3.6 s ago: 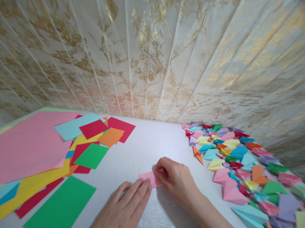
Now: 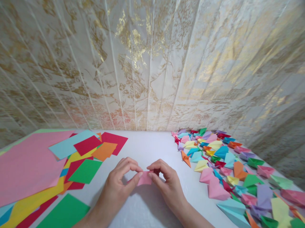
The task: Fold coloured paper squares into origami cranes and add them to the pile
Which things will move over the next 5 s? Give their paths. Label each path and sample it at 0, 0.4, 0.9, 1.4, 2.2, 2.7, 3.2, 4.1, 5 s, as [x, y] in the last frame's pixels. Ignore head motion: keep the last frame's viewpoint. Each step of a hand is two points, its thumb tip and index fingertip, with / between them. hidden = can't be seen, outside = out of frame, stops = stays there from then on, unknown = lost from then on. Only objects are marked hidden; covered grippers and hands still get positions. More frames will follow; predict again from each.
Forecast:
small pink origami paper: [144, 179] [142, 176] [142, 177] [142, 178] [147, 171] [146, 178] [151, 179] [145, 181] [145, 180]
left hand: [140, 173]/[140, 176] [140, 167]/[139, 172] [140, 168]/[139, 173] [140, 169]/[138, 175] [140, 171]/[141, 178] [141, 174]/[144, 179] [141, 177]/[145, 183] [142, 173]/[143, 179] [148, 176]/[148, 182]
right hand: [149, 173]/[147, 172] [148, 175]/[148, 172] [149, 173]/[150, 178] [149, 174]/[149, 177] [150, 176]/[149, 171] [148, 175]/[147, 176] [148, 176]/[149, 175] stops

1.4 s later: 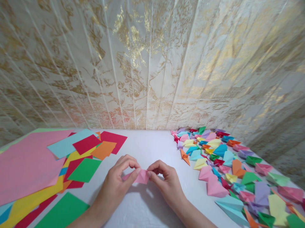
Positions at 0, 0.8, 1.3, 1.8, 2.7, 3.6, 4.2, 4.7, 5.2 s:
small pink origami paper: [142, 177] [146, 169] [145, 177] [150, 177] [144, 179] [145, 178] [148, 177] [145, 176] [151, 166]
left hand: [139, 167]/[137, 173] [140, 169]/[141, 177] [140, 172]/[144, 177] [141, 175]/[144, 181] [141, 171]/[142, 177] [147, 174]/[147, 180] [149, 179]/[148, 186] [148, 175]/[146, 184] [143, 173]/[145, 168]
right hand: [148, 172]/[148, 175] [149, 174]/[148, 169] [147, 173]/[146, 174] [147, 174]/[148, 173] [146, 173]/[147, 172] [147, 169]/[148, 172] [151, 166]/[154, 174] [147, 169]/[149, 176] [157, 159]/[155, 168]

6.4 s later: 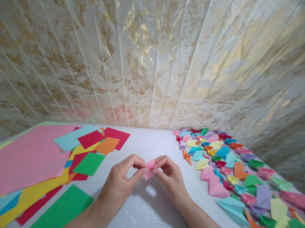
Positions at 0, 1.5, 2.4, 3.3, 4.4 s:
small pink origami paper: [150, 169] [150, 175] [151, 172] [147, 185] [143, 188]
left hand: [145, 167]/[145, 172] [149, 171]/[146, 183] [144, 171]/[140, 182] [134, 223]/[150, 188] [138, 225]/[145, 201]
right hand: [152, 169]/[156, 170] [149, 171]/[152, 177] [151, 166]/[154, 164] [154, 190]/[149, 191] [149, 186]/[149, 189]

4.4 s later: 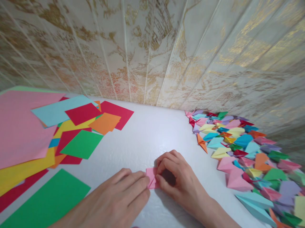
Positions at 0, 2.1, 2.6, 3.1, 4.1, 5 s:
left hand: [146, 222]/[154, 194] [146, 215]/[153, 184] [143, 194]/[149, 179] [144, 183]/[150, 183] [141, 172]/[139, 187] [138, 173]/[137, 184]
right hand: [159, 174]/[159, 180] [162, 177]/[158, 167] [167, 177]/[156, 191] [161, 184]/[146, 188] [159, 186]/[147, 190] [155, 190]/[147, 193]

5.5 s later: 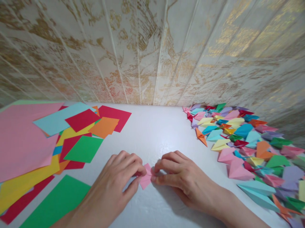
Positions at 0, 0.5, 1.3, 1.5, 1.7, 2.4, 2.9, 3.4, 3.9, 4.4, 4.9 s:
small pink origami paper: [145, 177] [146, 177] [148, 177] [152, 184] [157, 181] [155, 178] [156, 179] [154, 178] stops
left hand: [137, 174]/[144, 179] [136, 173]/[142, 178] [137, 176]/[140, 185] [144, 181]/[147, 183] [139, 173]/[146, 166] [142, 184]/[154, 176] [150, 195]/[157, 181] [143, 195]/[160, 188] [142, 198]/[151, 196] [144, 199]/[156, 193] [145, 202]/[155, 194]
right hand: [164, 180]/[151, 184] [161, 180]/[153, 186] [158, 182]/[154, 171] [150, 192]/[152, 188] [166, 182]/[161, 187] [161, 172]/[160, 171] [168, 186]/[159, 186] [160, 183]/[159, 187] [163, 180]/[162, 184] [163, 180]/[162, 183] [165, 180]/[158, 178]

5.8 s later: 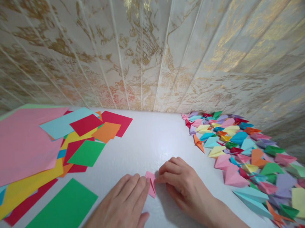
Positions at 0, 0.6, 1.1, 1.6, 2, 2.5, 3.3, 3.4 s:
small pink origami paper: [151, 184] [147, 182] [150, 190] [151, 189] [151, 187] [148, 186] [150, 188] [151, 187]
left hand: [151, 204]/[149, 183] [151, 206]/[147, 186] [148, 190]/[150, 194] [146, 192]/[152, 193] [143, 192]/[151, 193] [141, 209]/[147, 195] [144, 199]/[150, 196] [143, 200]/[150, 198]
right hand: [167, 180]/[157, 189] [164, 190]/[149, 195] [159, 185]/[146, 187] [157, 190]/[148, 188] [156, 187]/[148, 186] [154, 186]/[150, 187] [156, 190]/[148, 188] [156, 190]/[148, 187]

